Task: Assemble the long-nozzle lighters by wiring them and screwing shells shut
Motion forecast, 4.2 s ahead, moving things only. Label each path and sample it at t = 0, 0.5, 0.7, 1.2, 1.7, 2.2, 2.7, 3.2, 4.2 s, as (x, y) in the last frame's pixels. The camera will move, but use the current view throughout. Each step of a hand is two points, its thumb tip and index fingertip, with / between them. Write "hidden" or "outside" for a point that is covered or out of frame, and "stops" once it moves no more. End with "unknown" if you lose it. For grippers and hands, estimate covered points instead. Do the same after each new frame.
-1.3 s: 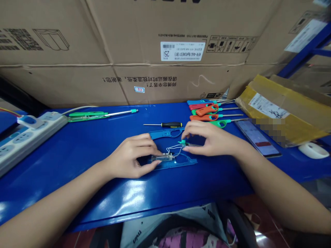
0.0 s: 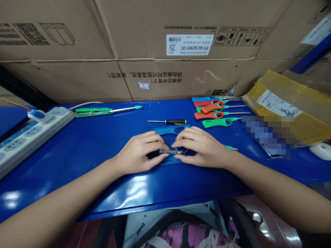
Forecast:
blue lighter shell half: (171, 160) (171, 160) (170, 161) (172, 160) (179, 157) (183, 155) (179, 152) (176, 150) (174, 152)
left hand: (166, 155)/(170, 152) (168, 165)/(172, 147) (164, 166)/(168, 154) (165, 164)/(169, 155) (167, 157)/(172, 153) (167, 161)/(171, 156) (162, 157)/(168, 153) (160, 155)/(164, 152) (161, 156)/(165, 148)
right hand: (178, 155)/(174, 150) (179, 156)/(179, 154) (180, 158)/(179, 156) (176, 163)/(177, 158) (188, 142)/(190, 144) (200, 139)/(203, 139) (202, 143)/(200, 145) (200, 148)/(200, 148) (181, 144)/(178, 144)

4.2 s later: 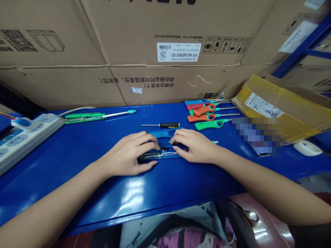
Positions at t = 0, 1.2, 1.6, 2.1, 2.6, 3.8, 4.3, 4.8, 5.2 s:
green long-nozzle lighter: (211, 124) (181, 127) (173, 144) (175, 141) (178, 135) (176, 136) (190, 126) (200, 125) (204, 125)
left hand: (155, 160)/(158, 152) (157, 147)/(159, 130) (158, 150)/(166, 143) (150, 154)/(161, 150) (154, 150)/(163, 145) (156, 149)/(161, 143) (153, 160)/(152, 155) stops
right hand: (175, 148)/(172, 148) (184, 133)/(177, 128) (175, 150)/(170, 142) (178, 148)/(175, 136) (183, 137)/(182, 131) (183, 138)/(175, 130) (194, 128)/(189, 122) (205, 126)/(200, 122) (208, 125)/(201, 122)

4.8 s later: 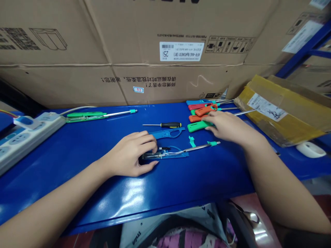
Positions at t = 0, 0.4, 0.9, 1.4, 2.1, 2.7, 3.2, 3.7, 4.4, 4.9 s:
lighter mechanism with clear tank, wires and metal nozzle: (161, 155) (160, 155) (163, 156) (167, 155) (169, 154) (169, 154) (169, 153) (169, 150) stops
blue lighter shell half: (169, 156) (169, 156) (172, 156) (174, 155) (174, 156) (174, 155) (177, 152) (177, 148) stops
small teal plastic trigger: (192, 141) (192, 141) (192, 141) (184, 134) hidden hidden (186, 134) stops
left hand: (157, 161)/(155, 155) (156, 161)/(154, 154) (160, 160)/(160, 155) (163, 162)/(164, 153) (165, 159)/(164, 156) (165, 159)/(165, 157) (163, 157)/(169, 148) (161, 153)/(165, 152) (158, 150)/(164, 149) (155, 152)/(170, 146)
right hand: (207, 127)/(201, 122) (210, 125)/(203, 122) (191, 133)/(189, 136) (184, 135)/(180, 134) (178, 147)/(175, 149) (176, 149)/(172, 154) (198, 145)/(190, 139) (200, 155)/(204, 155) (186, 149)/(198, 152) (187, 154)/(193, 143)

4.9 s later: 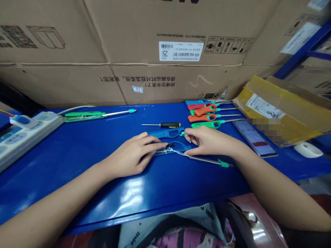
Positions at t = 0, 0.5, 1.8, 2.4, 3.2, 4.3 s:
blue lighter shell half: (174, 148) (175, 148) (170, 153) stops
small teal plastic trigger: (184, 134) (182, 133) (174, 148) stops
left hand: (154, 152)/(169, 146) (158, 157)/(169, 147) stops
right hand: (186, 154)/(192, 143) (182, 135)/(183, 135) (178, 152)/(172, 142) (180, 149)/(180, 152) (180, 147)/(183, 152) (181, 150)/(182, 154)

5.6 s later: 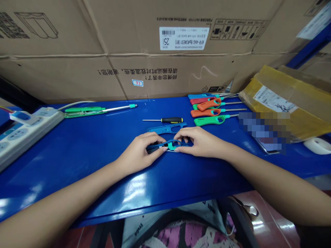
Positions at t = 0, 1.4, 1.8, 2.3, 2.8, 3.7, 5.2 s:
blue lighter shell half: (163, 145) (171, 146) (175, 145) (174, 143) (173, 143) stops
small teal plastic trigger: (172, 146) (175, 142) (175, 142) (173, 140) (172, 140) stops
left hand: (167, 148)/(169, 146) (158, 146)/(167, 141) (157, 146)/(172, 140) (155, 148)/(173, 140) (154, 147)/(171, 140) (152, 147)/(171, 140) (151, 147)/(170, 140)
right hand: (176, 150)/(175, 145) (181, 143)/(172, 133) (198, 147)/(197, 142) (195, 139)/(189, 142) (194, 137)/(191, 144) (192, 139)/(193, 142) (191, 137)/(193, 143)

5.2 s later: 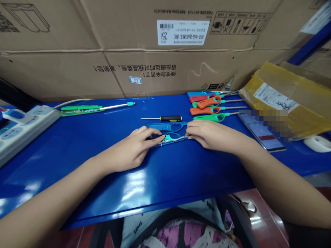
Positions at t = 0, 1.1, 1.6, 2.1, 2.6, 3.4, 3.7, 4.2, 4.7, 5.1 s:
lighter mechanism with clear tank, wires and metal nozzle: (166, 142) (163, 138) (179, 135) (178, 137) (175, 137) (173, 137) (174, 135) stops
blue lighter shell half: (170, 141) (167, 139) (170, 138) (167, 140) (166, 139) (166, 139) (165, 138) (164, 139) (139, 136) (138, 136)
left hand: (149, 146)/(169, 139) (148, 139)/(163, 134) (180, 139)/(178, 134) (177, 139)/(177, 138) (175, 139)/(176, 137) stops
right hand: (190, 135)/(192, 141) (189, 133)/(185, 136) (187, 134)/(184, 137) (185, 137)/(182, 137) (182, 137)/(180, 137) (182, 135)/(179, 138) (183, 133)/(179, 136) (183, 133)/(180, 138) (183, 135)/(179, 138) (183, 136)/(180, 137)

